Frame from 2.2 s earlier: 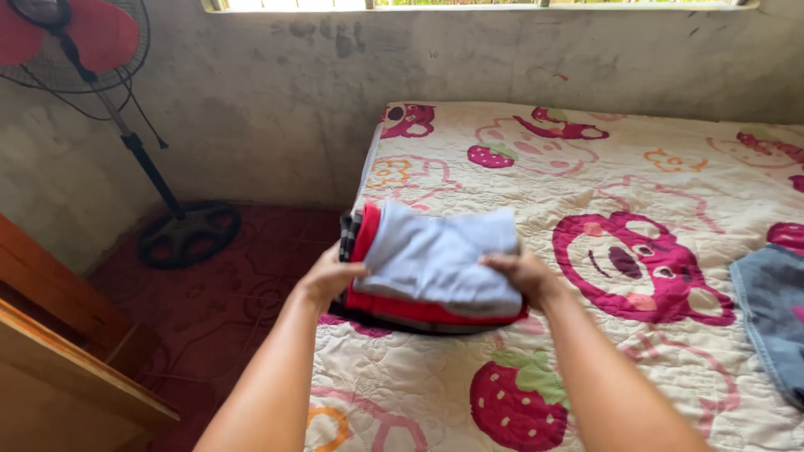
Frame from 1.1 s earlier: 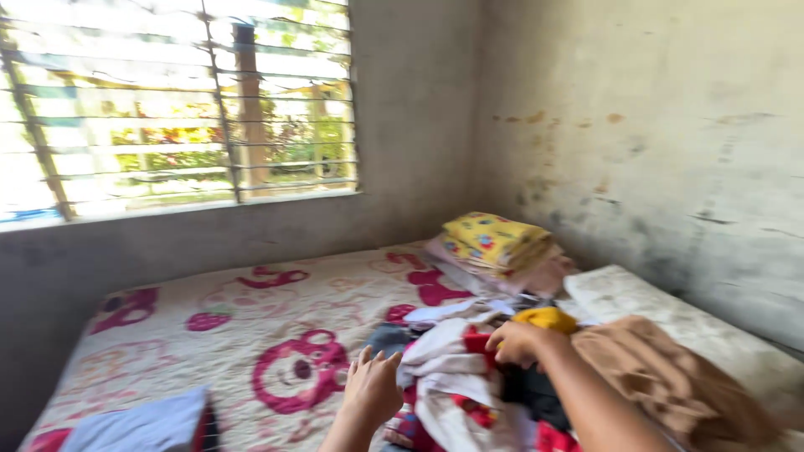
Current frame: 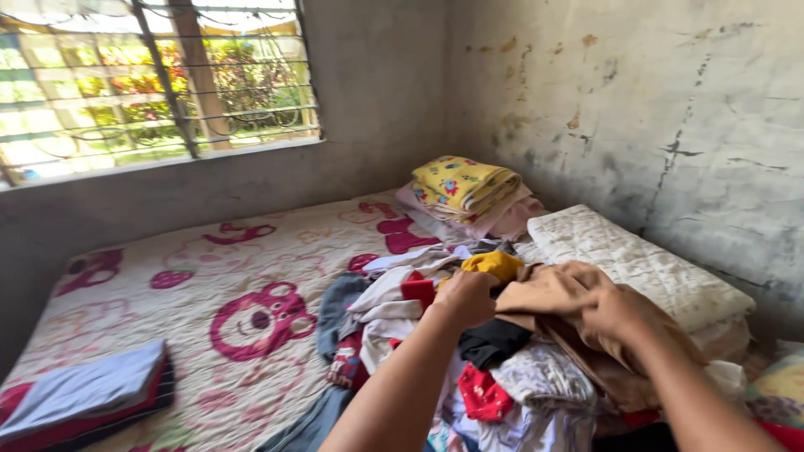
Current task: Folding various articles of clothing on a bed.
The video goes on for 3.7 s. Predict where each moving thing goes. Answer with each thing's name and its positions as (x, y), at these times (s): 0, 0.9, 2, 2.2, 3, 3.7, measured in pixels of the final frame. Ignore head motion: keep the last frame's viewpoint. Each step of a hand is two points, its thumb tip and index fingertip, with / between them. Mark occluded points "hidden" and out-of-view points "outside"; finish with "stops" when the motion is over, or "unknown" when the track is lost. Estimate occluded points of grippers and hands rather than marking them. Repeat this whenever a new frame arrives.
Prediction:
brown pants: (578, 320) outside outside outside outside outside
left hand: (485, 302)/(495, 285) outside outside outside outside (20, 377)/(17, 346)
right hand: (584, 319)/(582, 306) outside (216, 427)/(203, 408) (241, 331)/(224, 329) (178, 353)/(189, 333) (186, 323)/(207, 307)

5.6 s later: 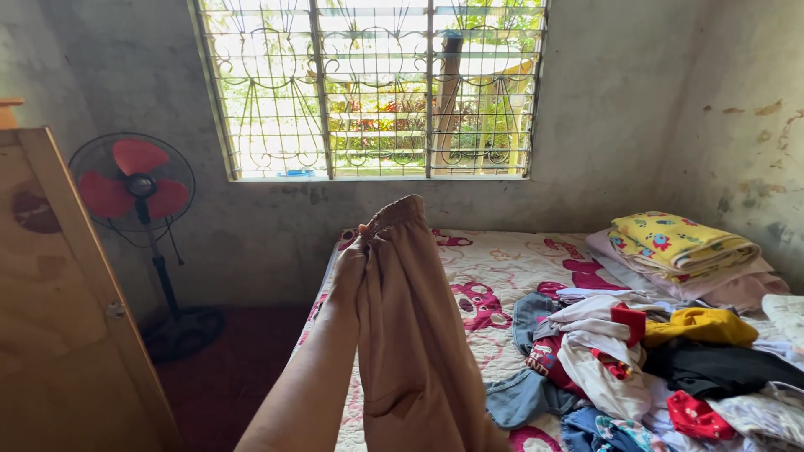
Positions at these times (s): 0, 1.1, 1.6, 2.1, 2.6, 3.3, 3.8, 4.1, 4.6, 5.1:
brown pants: (415, 345) (445, 352) (471, 336) (471, 362) (464, 340) (460, 362) (458, 342) (460, 368) (464, 367) (484, 384)
left hand: (362, 230)/(378, 235) (322, 272)/(323, 283) (318, 272)/(354, 254) (404, 301)/(428, 297) (405, 259)/(410, 255) (395, 262)/(374, 248) (402, 280)/(395, 263) (399, 284)/(395, 278) (398, 275)/(394, 270) (406, 296)/(409, 293)
right hand: (588, 429)/(562, 411) (527, 340)/(525, 340) (546, 269)/(523, 269) (581, 289)/(528, 298) (524, 273)/(529, 252) (525, 265)/(522, 266) (535, 289)/(519, 266) (544, 288)/(531, 279) (546, 292)/(549, 280) (535, 290)/(535, 291)

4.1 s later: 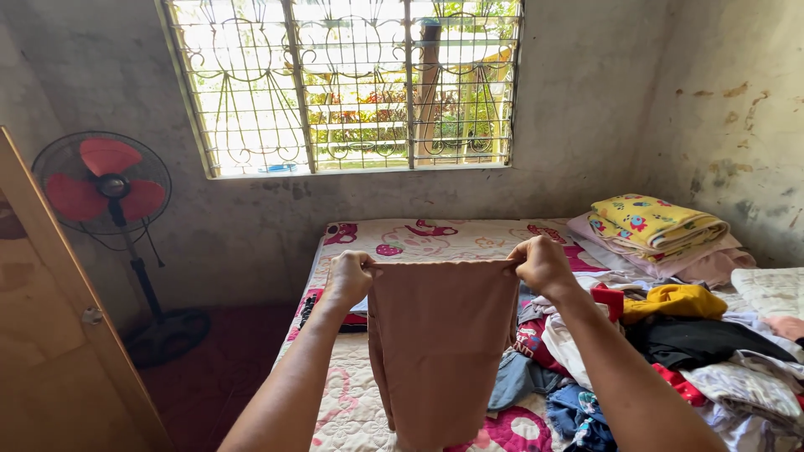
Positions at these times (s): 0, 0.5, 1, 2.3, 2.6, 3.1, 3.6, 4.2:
brown pants: (442, 349) (446, 348) (467, 364) (430, 432) (431, 434) (430, 427) (423, 427) (427, 435)
left hand: (379, 270)/(374, 265) (377, 261)/(373, 256) (386, 282)/(389, 279) (466, 424)/(462, 385) (474, 402)/(459, 397) (480, 410)/(461, 409) (455, 405)/(449, 406) (462, 392)/(456, 397)
right hand: (521, 267)/(508, 259) (523, 270)/(525, 259) (512, 270)/(513, 271) (475, 393)/(493, 376) (481, 415)/(485, 416) (483, 412)/(486, 408) (456, 416)/(453, 404) (458, 418)/(454, 419)

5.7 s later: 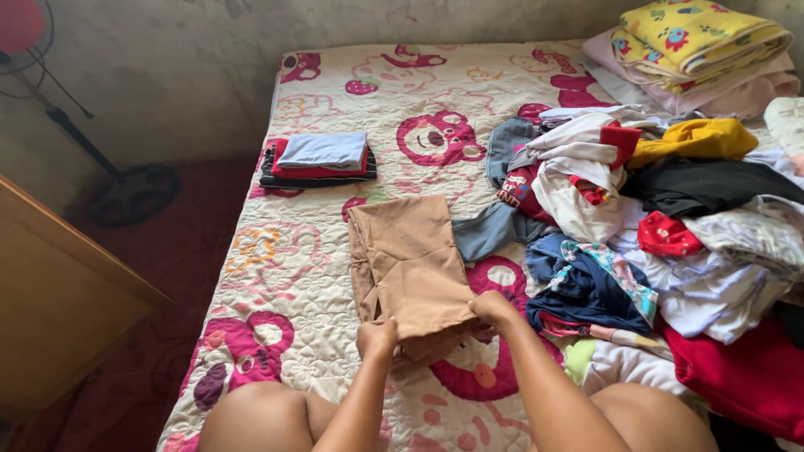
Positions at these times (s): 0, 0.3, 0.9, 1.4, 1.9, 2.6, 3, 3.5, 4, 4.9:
brown pants: (412, 276) (413, 279) (412, 278) (406, 269) (446, 298) (439, 292) (435, 296) (442, 304) (439, 300) (437, 273)
left hand: (395, 320)/(386, 325) (409, 337)/(403, 338) (387, 359)/(353, 330) (439, 339)/(437, 293) (505, 365)/(506, 335) (417, 277)/(413, 268) (397, 296)/(399, 284) (410, 301)/(404, 284) (403, 295)/(407, 272) (410, 286)/(400, 287)
right hand: (469, 304)/(471, 312) (468, 316)/(472, 318) (459, 312)/(470, 318) (451, 301)/(446, 308) (508, 298)/(513, 312) (460, 278)/(467, 273) (475, 300)/(472, 298) (485, 301)/(477, 295) (496, 304)/(489, 301) (482, 284)/(484, 281)

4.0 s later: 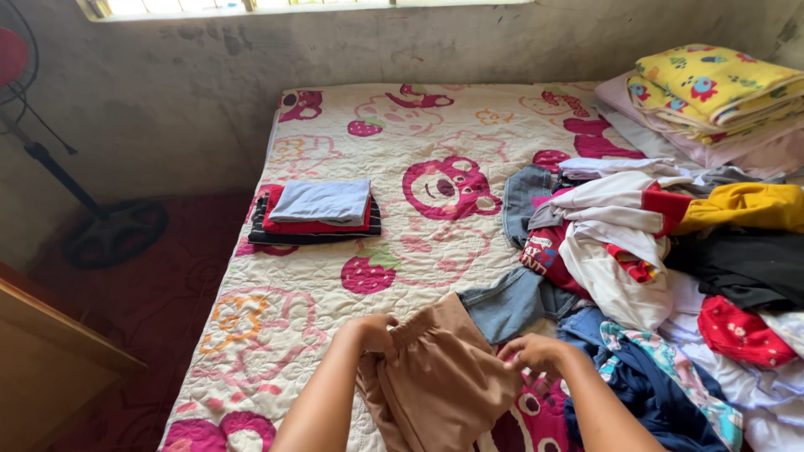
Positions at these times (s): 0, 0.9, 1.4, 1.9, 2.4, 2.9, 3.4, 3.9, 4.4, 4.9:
brown pants: (440, 377) (439, 338) (339, 261) (298, 272) hidden hidden hidden (287, 275) stops
blue denim jeans: (515, 301) (515, 301) (515, 301) (515, 301) (515, 301) (515, 301) (515, 301) (515, 301) (576, 192) outside
left hand: (395, 360)/(399, 327) (403, 342)/(391, 340) (295, 297)/(304, 276) (286, 296)/(256, 266) (517, 185)/(511, 151) (742, 202)/(739, 168) (697, 234)/(702, 213) (494, 245)/(494, 224) (503, 244)/(496, 217) (604, 223)/(557, 158)
right hand: (507, 369)/(498, 363) (489, 340)/(491, 335) (385, 250)/(375, 243) (365, 245)/(369, 231) (604, 220)/(602, 206) outside (737, 261)/(729, 257) (542, 301)/(519, 268) (601, 203)/(599, 214) outside

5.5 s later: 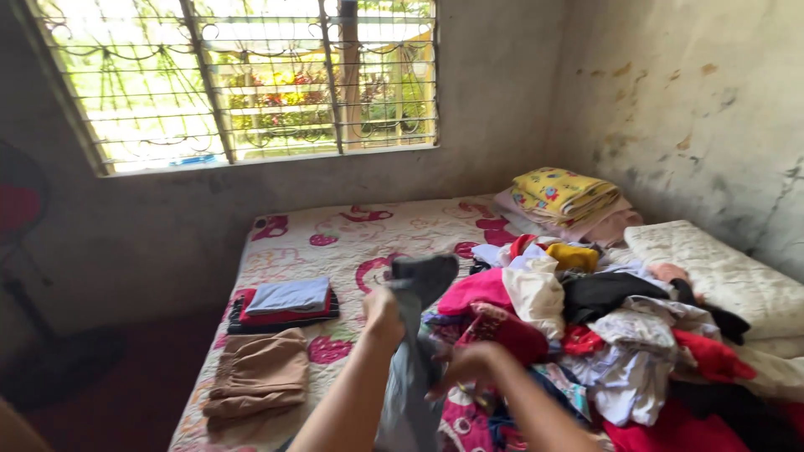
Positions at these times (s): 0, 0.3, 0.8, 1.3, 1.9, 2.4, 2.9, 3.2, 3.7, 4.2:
blue denim jeans: (412, 358) (398, 363) (388, 413) (392, 430) (407, 428) (417, 423) (412, 413) (416, 420) (404, 423) (400, 435)
left hand: (401, 302)/(400, 305) (367, 237)/(377, 245) (375, 386)/(382, 368) (415, 413)/(397, 373) (393, 379)/(391, 368) (386, 364)/(389, 352) (373, 358)/(366, 358) (400, 373)/(394, 374) (374, 384)/(376, 385) (348, 379)/(344, 376)
right hand: (429, 391)/(437, 359) (397, 345)/(397, 349) (411, 328)/(398, 333) (422, 347)/(406, 355) (440, 350)/(424, 340) (413, 368)/(413, 341) (425, 351)/(415, 336) (423, 364)/(430, 348) (418, 385)/(420, 356) (391, 402)/(396, 364)

